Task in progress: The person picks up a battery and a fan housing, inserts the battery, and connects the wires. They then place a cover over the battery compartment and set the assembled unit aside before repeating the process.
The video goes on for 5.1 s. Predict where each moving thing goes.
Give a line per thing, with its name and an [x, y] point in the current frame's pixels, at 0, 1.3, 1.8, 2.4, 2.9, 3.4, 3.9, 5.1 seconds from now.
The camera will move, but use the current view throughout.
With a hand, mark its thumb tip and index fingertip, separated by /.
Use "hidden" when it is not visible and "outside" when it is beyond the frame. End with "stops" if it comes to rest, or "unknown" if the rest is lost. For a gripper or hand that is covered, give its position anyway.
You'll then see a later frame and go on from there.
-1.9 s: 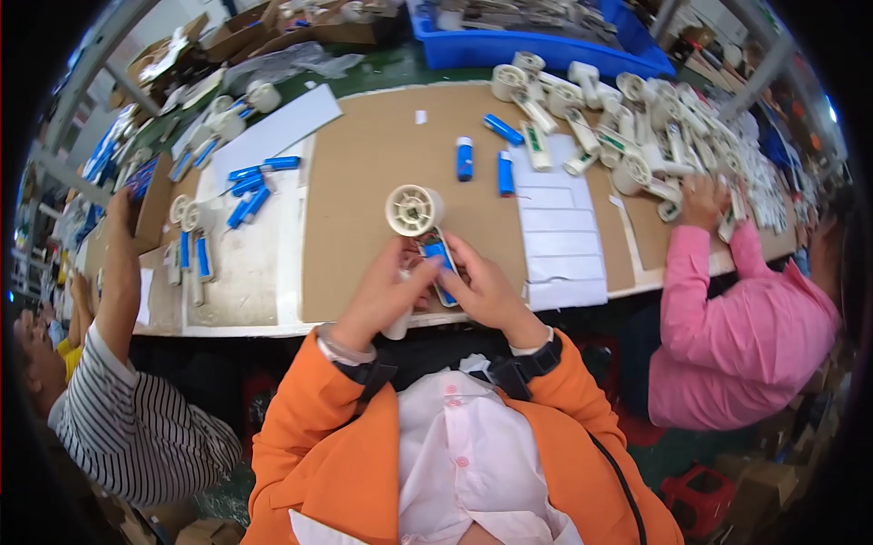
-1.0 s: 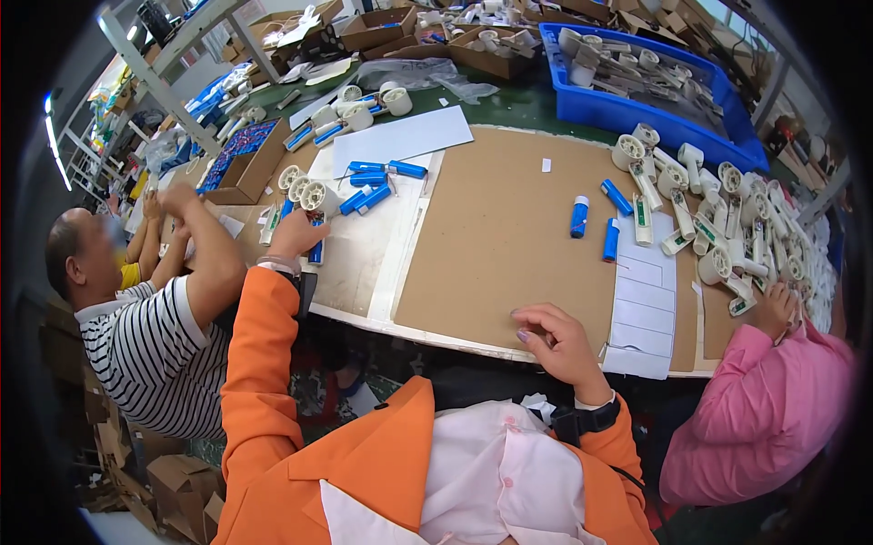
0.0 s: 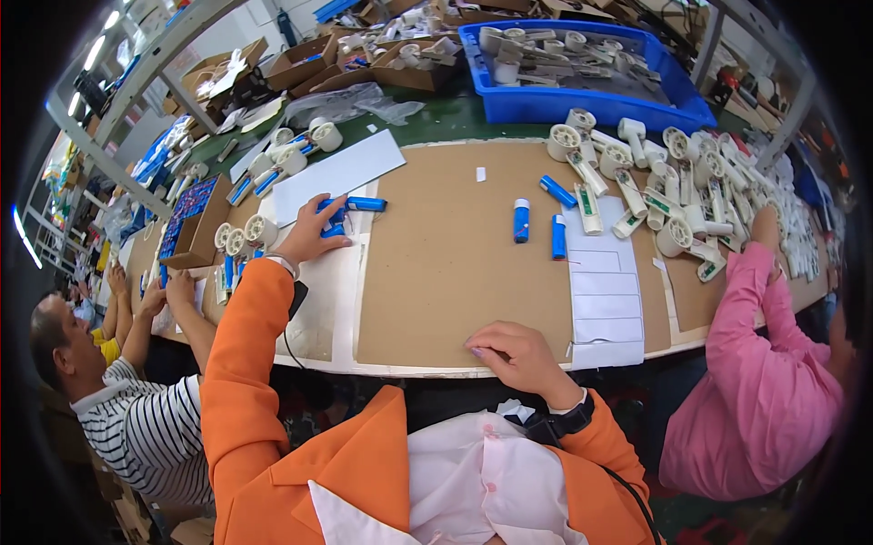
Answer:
bunch of blue batteries: [331, 218] [514, 199] stops
white handheld fan housing: [577, 159] [589, 162] [588, 153] [512, 252] [500, 273] stops
white fan handle cover: [588, 208] [593, 216] [586, 216] [506, 328] [473, 313] [476, 323] [480, 332] [480, 332]
blue battery with wire lead: [558, 236] [558, 236] [558, 236] [558, 236] [558, 236] [536, 283] [501, 346] [537, 320]
left hand: [347, 244]/[345, 196] [478, 243]/[459, 203] [450, 278]/[445, 235] [516, 323]/[500, 259] [463, 320]/[468, 278] [461, 327]/[469, 289] [489, 350]/[491, 328] [509, 340]/[518, 322]
right hand: [480, 349]/[473, 346] [579, 186]/[596, 176] [580, 180]/[595, 180] [508, 282]/[521, 279] [514, 283]/[532, 263] [550, 234]/[563, 220] [513, 333]/[506, 318] [539, 305]/[528, 291]

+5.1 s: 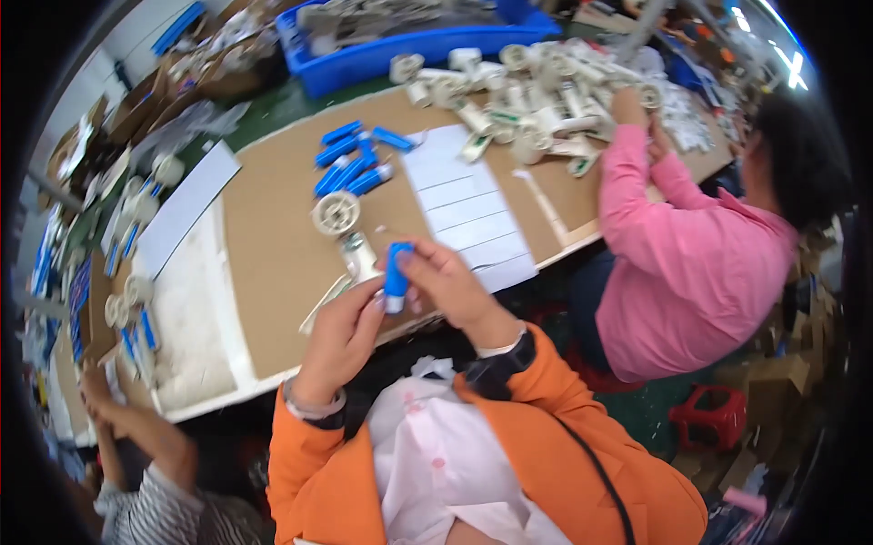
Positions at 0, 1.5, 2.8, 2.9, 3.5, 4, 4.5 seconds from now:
blue battery with wire lead: [397, 275] [401, 287] [397, 285] [395, 285] [397, 281] [389, 283] [411, 285]
left hand: [379, 306]/[382, 285] [389, 311]/[390, 303] [382, 311]/[382, 306] [384, 310]/[381, 306] [381, 310]/[382, 303] [382, 312]/[379, 305] [368, 316]/[364, 319]
right hand: [393, 260]/[381, 251] [390, 275]/[374, 264] [382, 292]/[375, 267] [382, 294]/[374, 268] [381, 285]/[377, 261] [376, 295]/[371, 266] [409, 259]/[381, 256]

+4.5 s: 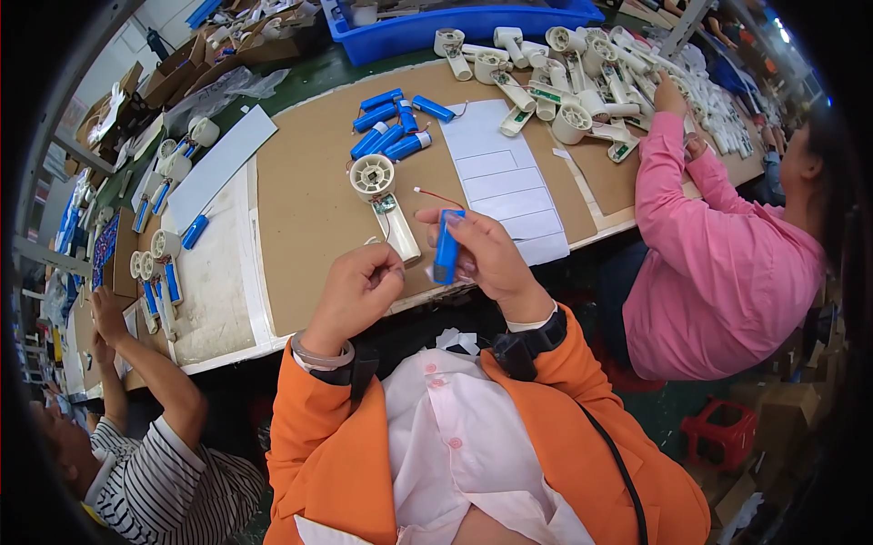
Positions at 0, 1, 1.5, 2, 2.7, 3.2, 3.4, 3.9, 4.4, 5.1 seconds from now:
blue battery with wire lead: [447, 247] [447, 254] [421, 267] [413, 271] [431, 238] [415, 245] [415, 243] [414, 238] [406, 232] [402, 231]
left hand: [399, 274]/[395, 277] [440, 273]/[430, 243] [431, 277]/[425, 250] [423, 269]/[422, 259] [377, 236]/[363, 213] [399, 226]/[380, 153] [396, 224]/[375, 152] [389, 218]/[381, 143] stops
right hand: [448, 220]/[420, 215] [430, 249]/[430, 206] [437, 236]/[429, 221] [433, 262]/[417, 239] [439, 272]/[427, 206] [433, 281]/[410, 222] [430, 283]/[408, 218] [431, 273]/[410, 212] [420, 261]/[405, 204] [413, 258]/[406, 202]

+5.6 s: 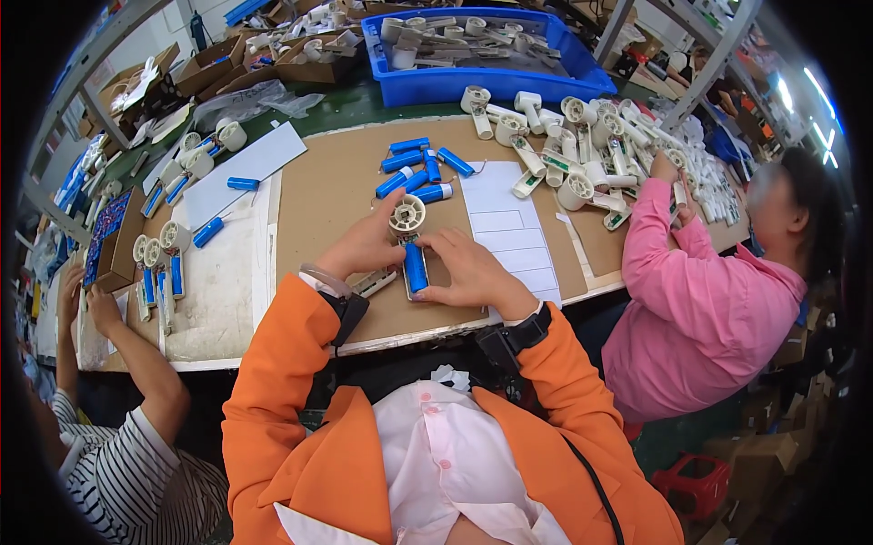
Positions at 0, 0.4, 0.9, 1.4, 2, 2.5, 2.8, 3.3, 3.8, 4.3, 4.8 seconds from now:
left hand: [398, 255]/[401, 189] [412, 255]/[407, 191] [412, 251]/[406, 187] [423, 258]/[396, 186] [420, 253]/[389, 186] [410, 248]/[410, 223] [410, 240]/[411, 228] [407, 236]/[407, 230] [406, 237]/[406, 231] [405, 242]/[409, 234] [409, 235]/[410, 231]
right hand: [420, 294]/[421, 243] [419, 300]/[419, 241] [424, 304]/[428, 255] [432, 270]/[439, 270] [440, 258]/[444, 249] [422, 241]/[423, 239] [418, 233]/[414, 236] [421, 237]/[423, 231] [424, 239]/[426, 234] [424, 243]/[425, 235] [424, 260]/[429, 252]

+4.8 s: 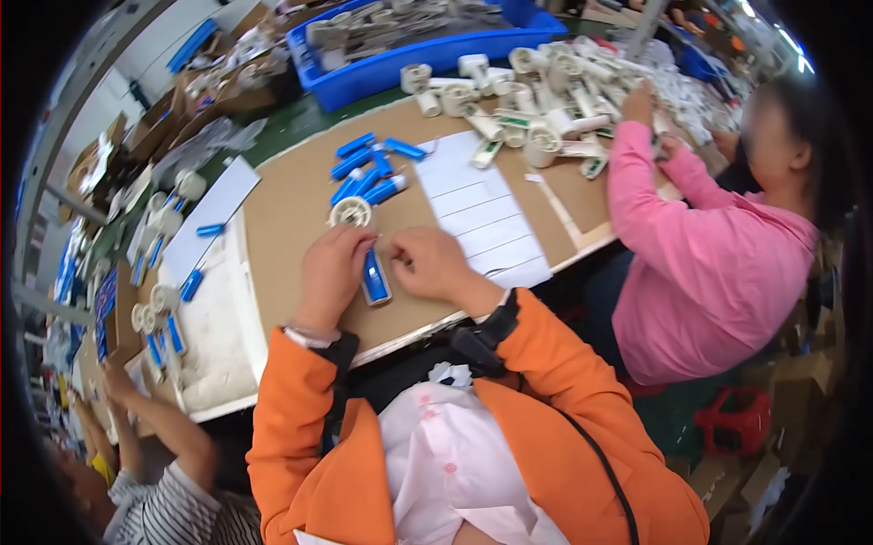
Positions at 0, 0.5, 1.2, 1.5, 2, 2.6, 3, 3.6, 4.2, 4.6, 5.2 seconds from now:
white handheld fan housing: [364, 247] [356, 247] [355, 247] [346, 248] [344, 247] [344, 253] [342, 253] stops
blue battery with wire lead: [374, 275] [365, 277] [368, 274] [362, 267] [357, 265] [357, 269] [356, 269] stops
left hand: [368, 242]/[368, 238] [365, 243]/[365, 238] [356, 242]/[358, 236] [344, 240]/[348, 233] [333, 247]/[336, 242] [329, 244]/[333, 241] [330, 244]/[331, 243] [325, 248]/[329, 246] stops
right hand: [392, 262]/[395, 252] [385, 269]/[387, 254] [371, 294]/[367, 269] [374, 293]/[367, 272] [374, 294]/[372, 279] [373, 296]/[362, 280] stops

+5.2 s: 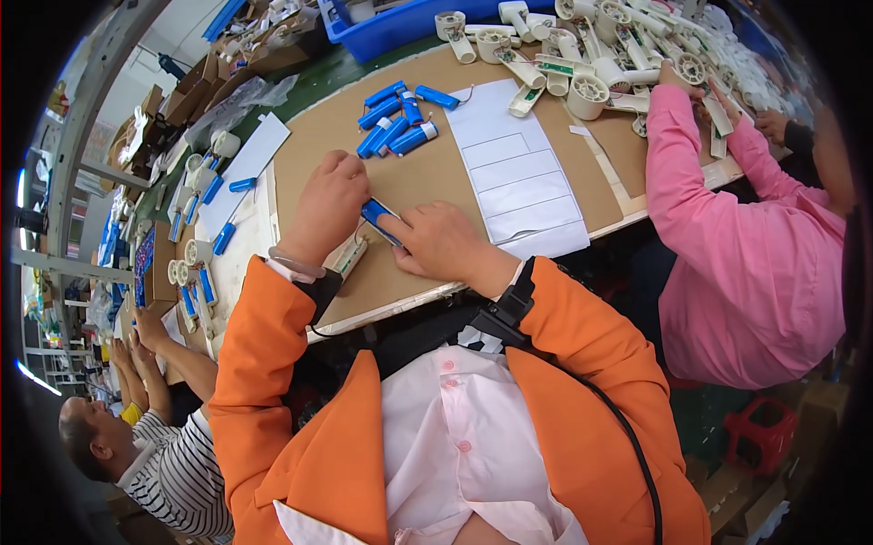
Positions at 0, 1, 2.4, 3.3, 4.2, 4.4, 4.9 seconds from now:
white handheld fan housing: [367, 206] [365, 209] [369, 203] [370, 205] [366, 212] [360, 212] [342, 220]
blue battery with wire lead: [382, 222] [387, 227] [392, 222] [393, 224] [383, 238] [376, 239] hidden
left hand: [355, 198]/[361, 189] [333, 190]/[333, 169] [360, 246]/[369, 256] [367, 247]/[374, 257] [348, 249]/[346, 237] [361, 241]/[322, 217] [344, 247]/[334, 211]
right hand: [400, 245]/[391, 226] [403, 247]/[397, 218] [408, 244]/[398, 211] [409, 245]/[401, 213] [408, 265]/[394, 235] [399, 265]/[390, 237] [413, 247]/[400, 230]

